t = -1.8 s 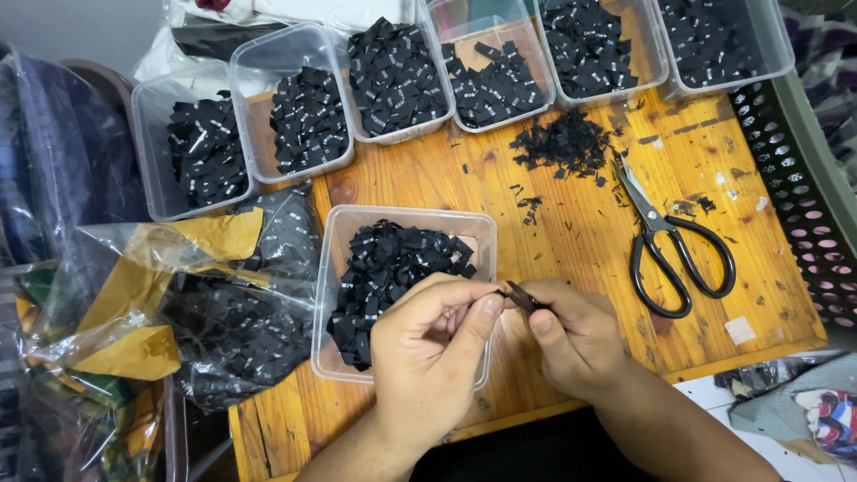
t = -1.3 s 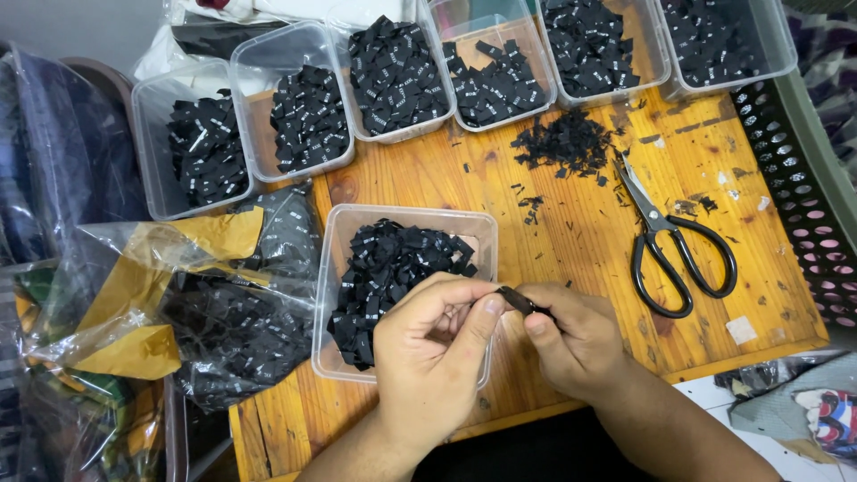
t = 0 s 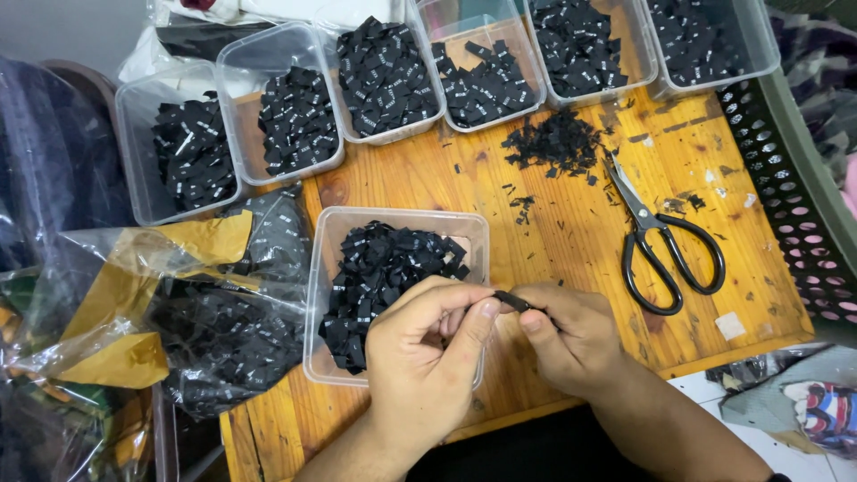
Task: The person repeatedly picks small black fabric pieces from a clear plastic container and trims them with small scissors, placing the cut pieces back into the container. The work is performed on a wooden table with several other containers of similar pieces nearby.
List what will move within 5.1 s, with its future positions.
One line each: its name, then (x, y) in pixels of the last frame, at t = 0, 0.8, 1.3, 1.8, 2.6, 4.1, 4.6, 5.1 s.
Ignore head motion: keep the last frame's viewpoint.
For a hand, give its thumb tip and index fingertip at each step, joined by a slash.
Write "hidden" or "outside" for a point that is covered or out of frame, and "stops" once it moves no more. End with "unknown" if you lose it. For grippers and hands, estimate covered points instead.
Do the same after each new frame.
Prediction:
small thread snips: (524, 305) (546, 276) (561, 286) (597, 255) (600, 260) (581, 286) (578, 279) (576, 273)
small black fabric label: (499, 296) (302, 198) hidden hidden hidden hidden hidden hidden
left hand: (492, 302)/(495, 297) (289, 212)/(278, 164) (256, 170)/(258, 140) (474, 288)/(472, 288) (447, 249)/(463, 226) (418, 272)/(421, 286) (415, 287)/(431, 274) (416, 277)/(414, 275)
right hand: (526, 316)/(503, 296) (560, 292)/(534, 274) (569, 298)/(541, 279) (569, 277)/(572, 281) (572, 274)/(574, 281) (546, 291)/(559, 302) (545, 288)/(554, 296) (541, 281)/(553, 288)

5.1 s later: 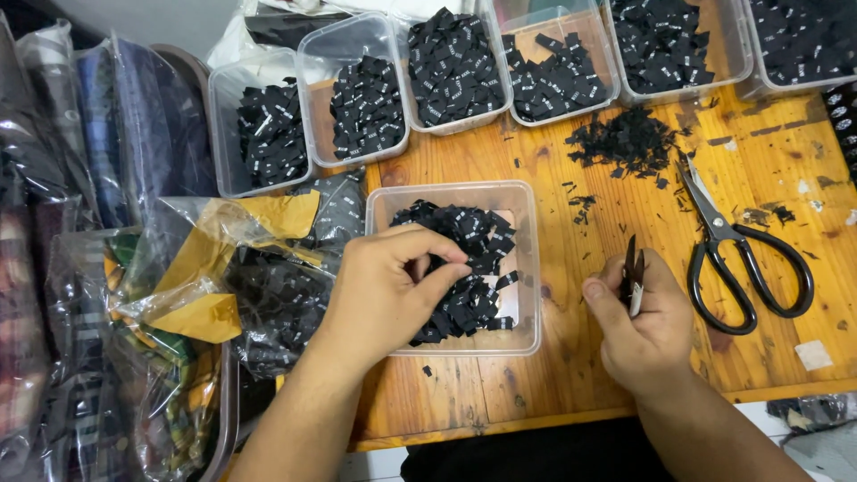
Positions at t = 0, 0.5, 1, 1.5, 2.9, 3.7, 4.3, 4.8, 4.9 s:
small thread snips: (633, 277) (636, 272) (559, 284) (559, 341) (850, 138) (388, 129) (610, 160) (605, 199) (605, 204)
small black fabric label: (467, 262) (467, 256) (488, 313) (480, 313) (748, 137) hidden hidden hidden hidden
left hand: (466, 265)/(465, 263) (460, 264)/(470, 253) (487, 319)/(484, 335) (473, 321)/(480, 301) (456, 329)/(457, 321) (312, 247)/(313, 243) (344, 251)/(353, 238) (423, 295)/(424, 274) (432, 307)/(425, 275)
right hand: (594, 282)/(607, 290) (607, 279)/(606, 290) (515, 315)/(516, 295) (504, 328)/(496, 313) (775, 150)/(777, 159) (387, 147)/(389, 137) (578, 169)/(555, 173) (576, 192)/(562, 188) (576, 198)/(565, 191)

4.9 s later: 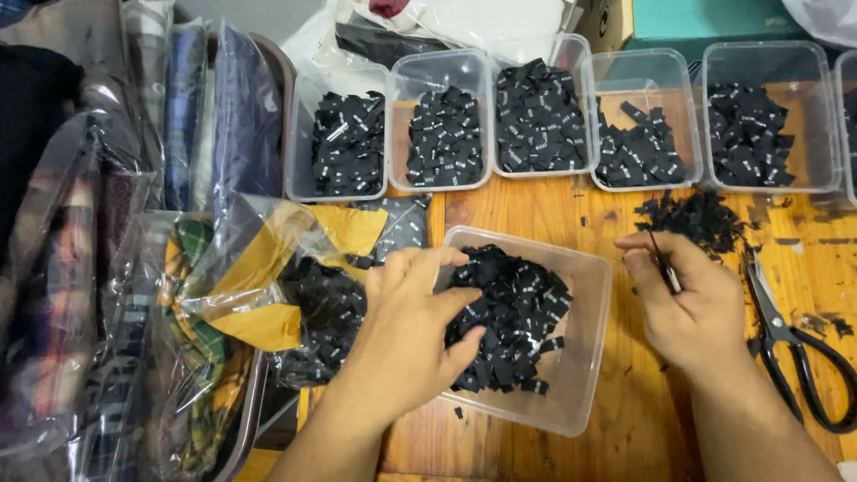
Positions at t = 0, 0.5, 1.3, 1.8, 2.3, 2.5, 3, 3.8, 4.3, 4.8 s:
small thread snips: (664, 265) (660, 285) (663, 293) (671, 298) (680, 295) (686, 303) (643, 268) (641, 282) (643, 297) (643, 306)
left hand: (481, 332)/(477, 299) (489, 309)/(488, 306) (445, 160)/(449, 145) (450, 165)/(456, 175) (536, 143)/(536, 151) (516, 144)/(531, 103) (527, 333)/(509, 323) (403, 182)/(452, 175) (414, 185)/(442, 193) (496, 170)/(499, 157)
right hand: (636, 253)/(625, 244) (623, 276)/(619, 260) (621, 275)/(618, 259) (626, 284)/(623, 262) (635, 281)/(632, 259) (640, 288)/(637, 263) (606, 272)/(621, 245) (606, 283)/(613, 252) (606, 294)/(607, 270) (606, 303)/(609, 277)

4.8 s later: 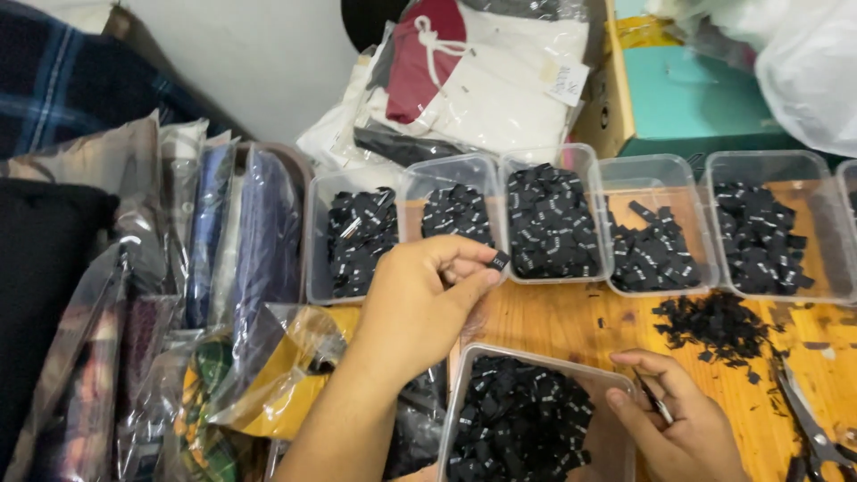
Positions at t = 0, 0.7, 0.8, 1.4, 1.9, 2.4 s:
left hand: (496, 275)/(498, 260) (449, 269)/(466, 272) (453, 270)/(463, 267) (442, 260)/(464, 277) (497, 207)/(526, 170) (478, 265)/(478, 214)

